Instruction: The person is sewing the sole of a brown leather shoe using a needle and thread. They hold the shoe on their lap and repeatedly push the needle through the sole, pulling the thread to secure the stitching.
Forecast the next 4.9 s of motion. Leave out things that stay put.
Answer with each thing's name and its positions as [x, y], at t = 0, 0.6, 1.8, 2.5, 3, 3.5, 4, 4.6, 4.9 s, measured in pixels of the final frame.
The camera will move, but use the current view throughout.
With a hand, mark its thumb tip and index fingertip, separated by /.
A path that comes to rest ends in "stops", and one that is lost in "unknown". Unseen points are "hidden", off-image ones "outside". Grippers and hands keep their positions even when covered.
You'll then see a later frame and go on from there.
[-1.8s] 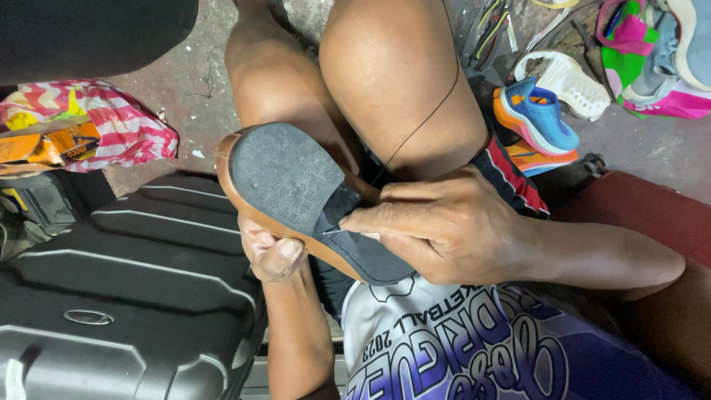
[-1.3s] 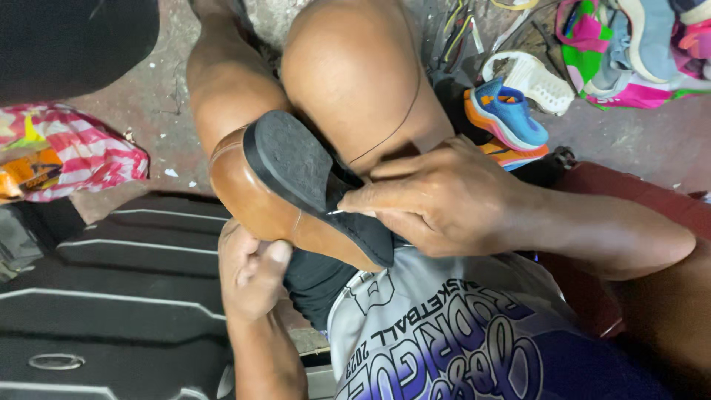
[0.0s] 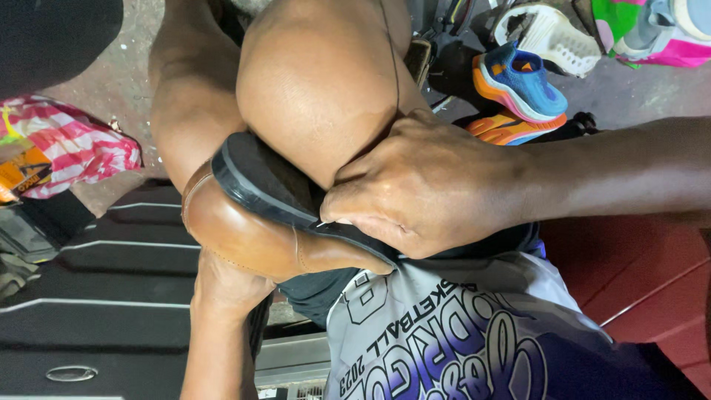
brown leather shoe with black sole: [278, 217] [280, 218] [282, 226] [285, 217] [279, 211] [277, 214] [292, 207] [276, 220] [284, 222]
stitching awl with brass-colored handle: [347, 220] [350, 210] [382, 194] [355, 217] [346, 216] [349, 219] [402, 152] [404, 199] [383, 222]
black sewing thread: [397, 94] [397, 94] [202, 342] [386, 142] [380, 145] [397, 127] [383, 148] [373, 166] [331, 273]
left hand: [295, 254]/[278, 215] [287, 240]/[263, 213] [154, 296]/[187, 295] [288, 244]/[290, 244] [278, 245]/[280, 245] [280, 242]/[282, 242] [274, 274]/[269, 249] [362, 226]/[359, 219] [300, 276]/[276, 273]
right hand: [358, 227]/[347, 221] [339, 222]/[344, 214] [367, 214]/[349, 209] [357, 223]/[349, 212] [371, 246]/[346, 210] [349, 235]/[357, 195] [422, 166]/[474, 144] [405, 230]/[416, 193] [354, 248]/[327, 205]

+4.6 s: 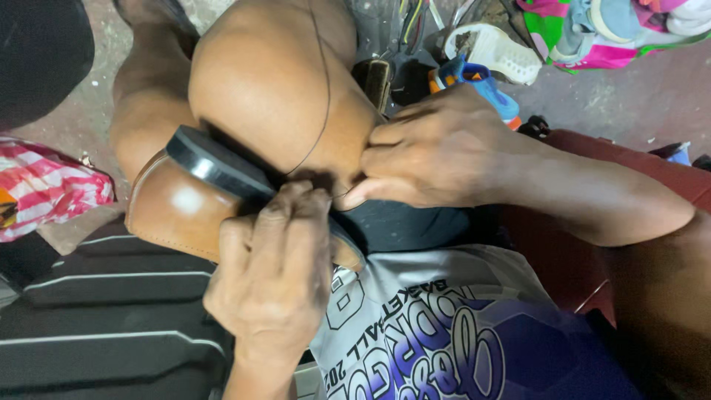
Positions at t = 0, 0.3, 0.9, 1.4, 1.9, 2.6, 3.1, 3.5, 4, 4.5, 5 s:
brown leather shoe with black sole: [228, 200] [238, 204] [237, 220] [232, 213] [236, 209] [229, 202] [241, 209] [246, 206] [241, 208] [263, 203] [243, 221]
stitching awl with brass-colored handle: [358, 181] [335, 200] [342, 211] [358, 234] [343, 234] [322, 235] [325, 225] [327, 217] [334, 216] [350, 200] [330, 219]
black sewing thread: [317, 142] [269, 228] [272, 225] [297, 256] [303, 213] [288, 256] [328, 188] [302, 165] [296, 214] [334, 195] [307, 216]
left hand: [315, 205]/[309, 195] [258, 258]/[231, 253] [202, 278]/[184, 261] [308, 258]/[254, 210] [324, 250]/[228, 205] [326, 239]/[263, 186] [338, 243]/[238, 187] [260, 259]/[208, 248] [176, 286]/[186, 282] [241, 259]/[227, 254] [231, 265]/[220, 264]
right hand: [361, 211]/[368, 175] [310, 227]/[279, 185] [327, 229]/[300, 199] [351, 258]/[344, 241] unknown

